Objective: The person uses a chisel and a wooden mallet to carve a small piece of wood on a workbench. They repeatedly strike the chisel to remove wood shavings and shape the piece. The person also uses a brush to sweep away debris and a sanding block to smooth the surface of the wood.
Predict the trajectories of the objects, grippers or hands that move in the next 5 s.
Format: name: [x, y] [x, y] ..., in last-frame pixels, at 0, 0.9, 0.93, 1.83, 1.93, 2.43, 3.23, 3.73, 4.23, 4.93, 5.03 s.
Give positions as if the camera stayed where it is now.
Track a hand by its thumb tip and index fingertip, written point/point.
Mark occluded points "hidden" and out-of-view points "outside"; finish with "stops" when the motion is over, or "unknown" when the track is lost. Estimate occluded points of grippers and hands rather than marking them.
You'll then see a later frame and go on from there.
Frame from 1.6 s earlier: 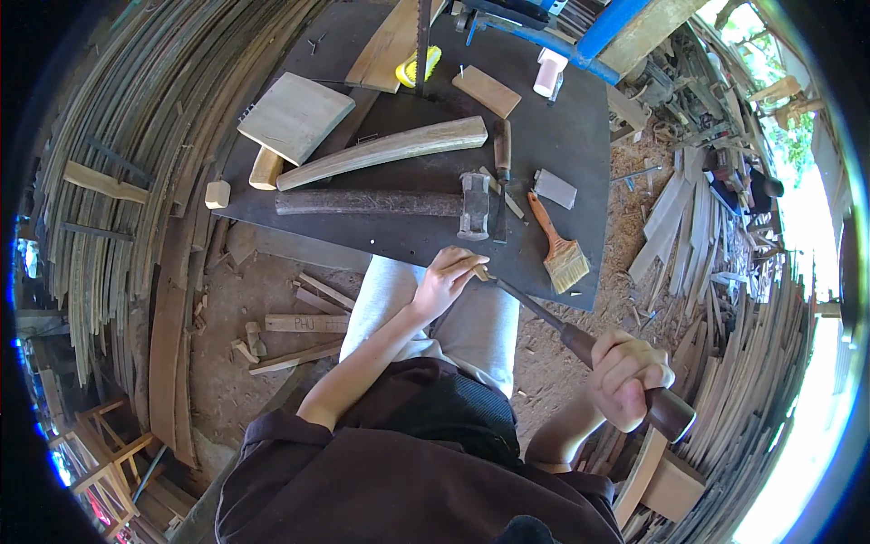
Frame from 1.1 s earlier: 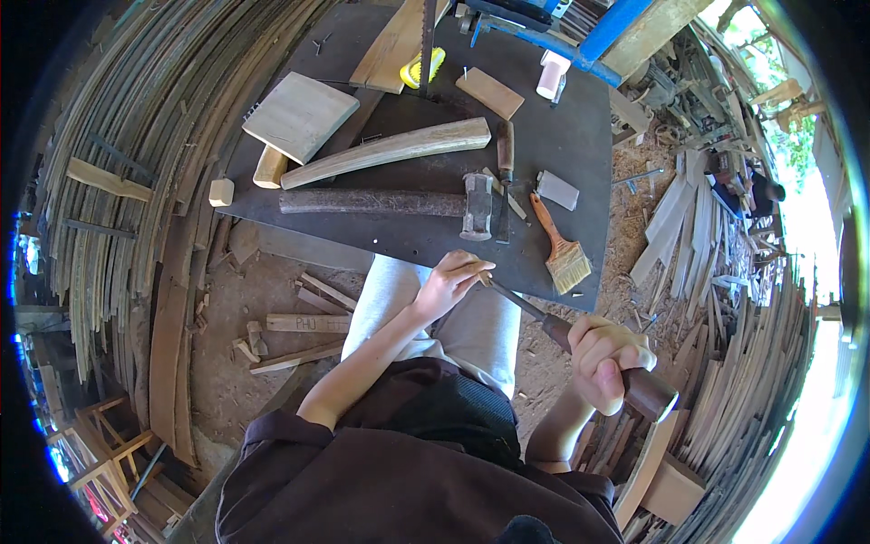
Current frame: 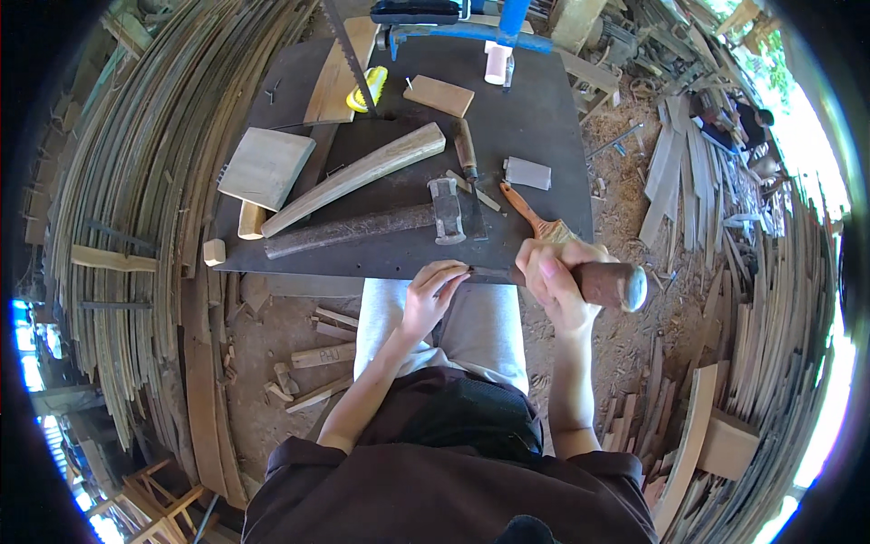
long chisel with dark wooden handle: [560, 279] [549, 248] [548, 248] [555, 243] [554, 249] [552, 247] [556, 236] [543, 218] [531, 212] [513, 203] [518, 208]
long tapered wooden club mallet: [356, 175] [356, 175] [356, 175] [356, 175] [356, 175] [356, 175] [356, 174] [364, 148] [413, 221] [432, 89] [430, 137]
small carved wood piece: [466, 273] [476, 257] [476, 258] [473, 252] [472, 252] [472, 254] stops
left hand: [464, 279]/[463, 269] [465, 262]/[466, 257] [465, 263]/[466, 257] [464, 261]/[461, 251] [469, 262]/[463, 250] [472, 265]/[473, 239] [355, 192]/[335, 166] [352, 187]/[333, 174] [302, 291]/[277, 231] [260, 251]/[235, 152] [274, 267]/[254, 168]
right hand: [542, 257]/[558, 286] [507, 225]/[520, 251] [507, 219]/[517, 247] [505, 222]/[520, 244] [506, 231]/[522, 252] [509, 222]/[520, 246] [514, 207]/[526, 238] [504, 193]/[511, 215] [490, 190]/[497, 216] [473, 187]/[481, 212] [475, 192]/[488, 219]

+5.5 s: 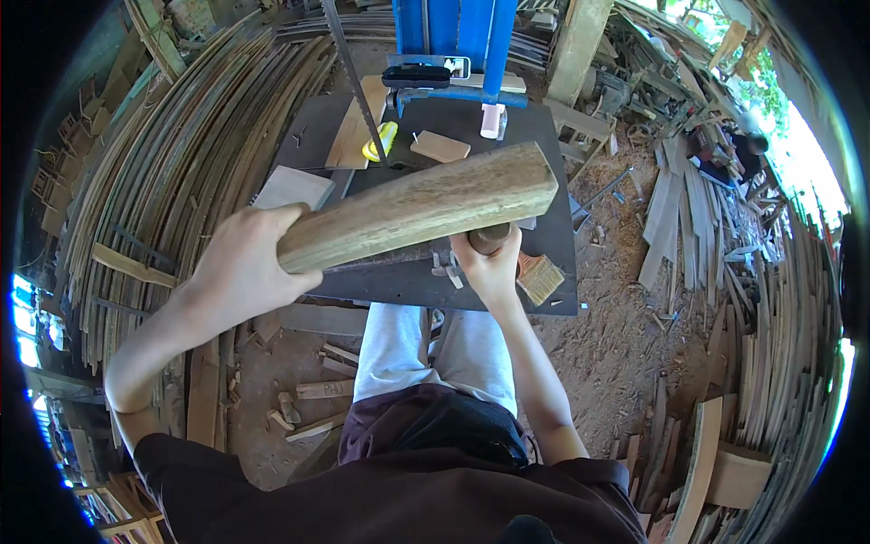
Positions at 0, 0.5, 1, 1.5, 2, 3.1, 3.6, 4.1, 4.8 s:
long chisel with dark wooden handle: [487, 242] [512, 263] [519, 326] [522, 331] [529, 279] [500, 254] [506, 249] [527, 277] [518, 312]
long tapered wooden club mallet: [394, 218] [396, 218] [449, 252] [449, 262] [452, 202] [422, 197] [450, 200] [370, 209] [364, 238]
left hand: [310, 268]/[300, 229] [365, 283]/[351, 260] [460, 282]/[435, 279] [460, 292]/[436, 289] [375, 260]/[364, 215] [327, 263]/[315, 199] [359, 272]/[357, 203] [351, 265]/[334, 242] [365, 265]/[340, 248]
right hand: [454, 216]/[459, 235] [474, 244]/[484, 264] [526, 322]/[533, 344] [533, 326]/[539, 348] [494, 255]/[500, 272] [463, 237]/[470, 263] [470, 234]/[484, 258] [493, 254]/[500, 274] [522, 310]/[534, 330]

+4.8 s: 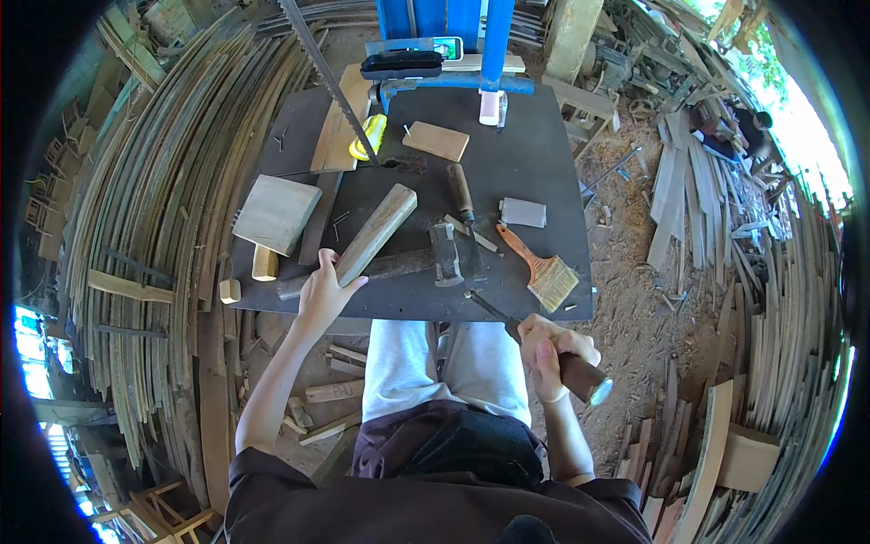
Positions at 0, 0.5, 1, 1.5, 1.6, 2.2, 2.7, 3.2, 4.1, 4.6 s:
long chisel with dark wooden handle: [533, 341] [526, 350] [525, 352] [506, 358] [504, 358] [510, 355] [547, 341] [569, 353] [587, 380] [580, 393]
long tapered wooden club mallet: [359, 252] [332, 237] stops
small carved wood piece: [469, 294] [469, 294] [471, 300] [469, 302] [469, 303] [475, 302] [474, 311] [468, 325] [470, 351] [456, 355]
left hand: [363, 278]/[334, 262] [457, 318]/[449, 290] [473, 315]/[470, 306] [474, 320]/[472, 316] [474, 320]/[472, 317] [477, 320]/[478, 317] [479, 318]/[476, 293] [472, 333]/[476, 314] [463, 354]/[472, 349] [459, 363]/[469, 357]
right hand: [538, 339]/[551, 360] [533, 349]/[545, 372] [534, 350]/[543, 372] [495, 376]/[518, 388] [491, 384]/[512, 394] [504, 381]/[526, 389] [598, 350]/[596, 370] [636, 363]/[632, 383] [656, 403]/[657, 405] [640, 437]/[647, 431]

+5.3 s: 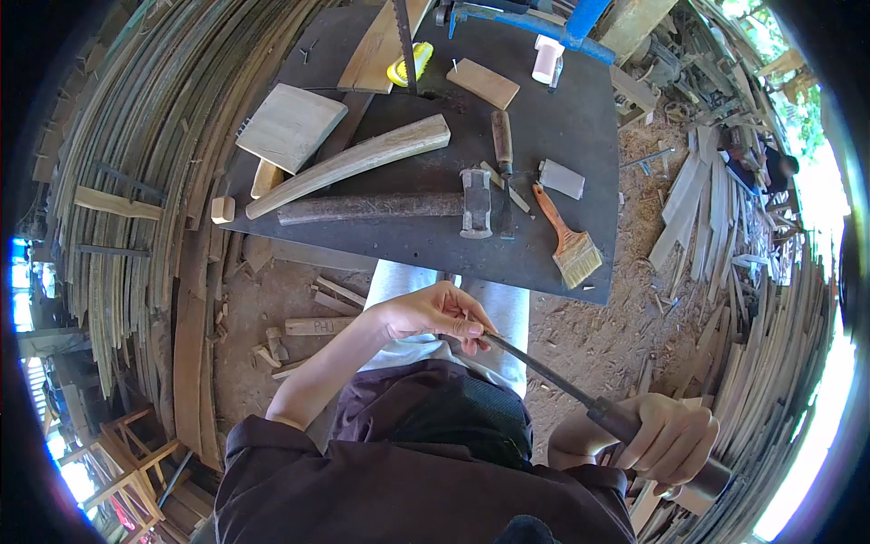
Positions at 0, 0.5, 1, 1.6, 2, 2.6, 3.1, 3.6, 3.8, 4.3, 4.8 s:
long chisel with dark wooden handle: [609, 416] [584, 434] [598, 360] [603, 278] [583, 236] [547, 192] [541, 196] [613, 271] [583, 295] [482, 270] [568, 286]
long tapered wooden club mallet: [348, 162] [348, 162] [348, 162] [356, 158] [355, 124] [532, 10] [504, 156] [434, 91] [381, 158] [357, 194] [362, 190]
small carved wood piece: [481, 333] [477, 341] [501, 294] [506, 276] [506, 276] [506, 276] [506, 276] [506, 276] [506, 276] [456, 247] [526, 264]
left hand: [477, 331]/[493, 333] [475, 337]/[489, 339] [490, 279]/[494, 261] [343, 185]/[321, 159] [349, 165]/[315, 159] [379, 210]/[378, 82] [380, 238]/[378, 161] [361, 215]/[345, 156] [348, 239]/[327, 204] [360, 225]/[332, 202] [358, 216]/[334, 192]
right hand: [652, 494]/[659, 475] [613, 532]/[623, 509] [632, 433]/[643, 428] [580, 240]/[583, 270] [557, 207]/[562, 234] [521, 192]/[530, 217] [519, 189]/[523, 210] [581, 244]/[584, 267] [550, 291]/[559, 292] [469, 272]/[467, 245] [530, 281]/[532, 264]

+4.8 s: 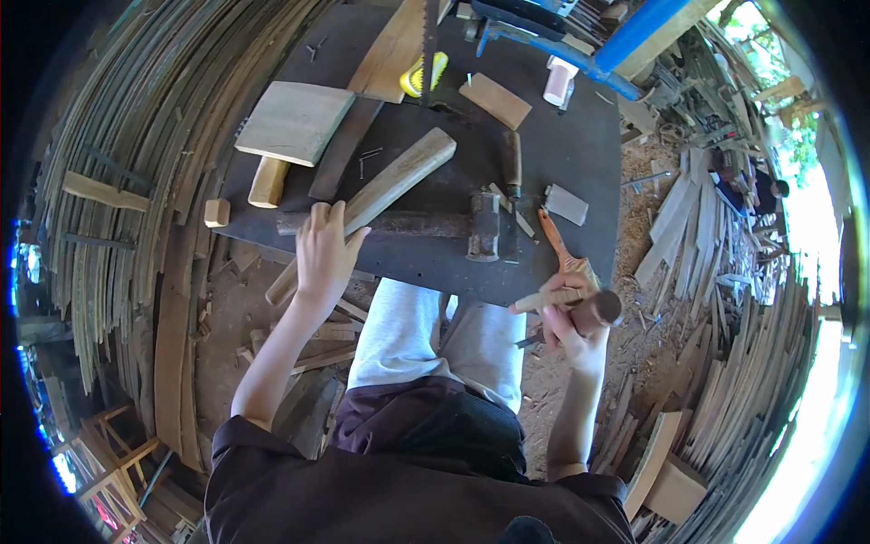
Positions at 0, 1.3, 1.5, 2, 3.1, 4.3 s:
long chisel with dark wooden handle: [576, 320] [599, 177] [590, 185] stops
small carved wood piece: [541, 299] [385, 330] [408, 316] [539, 264] [545, 302] [579, 261]
grey sanding block: [567, 205] [567, 205] [567, 205] [567, 205] [518, 282] [509, 275]
left hand: [363, 231]/[339, 204] [378, 342]/[370, 333] [397, 331]/[391, 319] [529, 266]/[528, 256] [505, 291]/[513, 270] [506, 24]/[498, 12]
right hand: [541, 312]/[543, 296] [649, 209]/[633, 204] [623, 224]/[624, 227] [560, 266]/[571, 243] [540, 316]/[550, 307] [567, 272]/[579, 257]

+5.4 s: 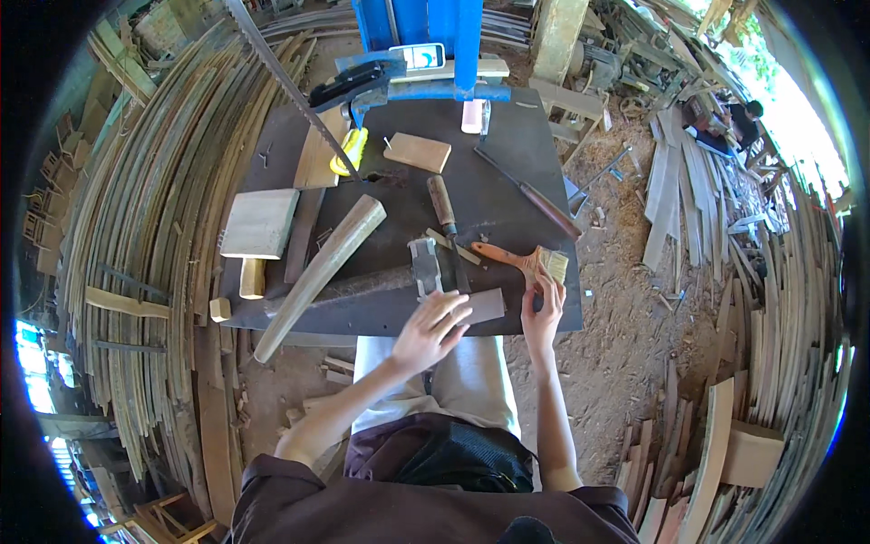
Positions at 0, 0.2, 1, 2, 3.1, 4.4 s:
long chisel with dark wooden handle: [530, 193] [530, 193] [530, 193] [530, 193] [530, 193] [547, 209]
small carved wood piece: [542, 272] [537, 285] [510, 301] [511, 300] [534, 310] hidden
grey sanding block: [484, 306] [490, 310] [505, 300] [507, 299] [501, 297] [541, 300]
left hand: [466, 327]/[467, 309] [479, 339]/[483, 319] [488, 322]/[489, 306] [492, 321]/[492, 304] [488, 317]/[483, 286] [537, 212]/[541, 195]
right hand: [532, 288]/[538, 275] [535, 296]/[543, 284] [512, 320]/[510, 304] [513, 311]/[509, 299] [538, 306]/[539, 290] [556, 288]/[545, 284]

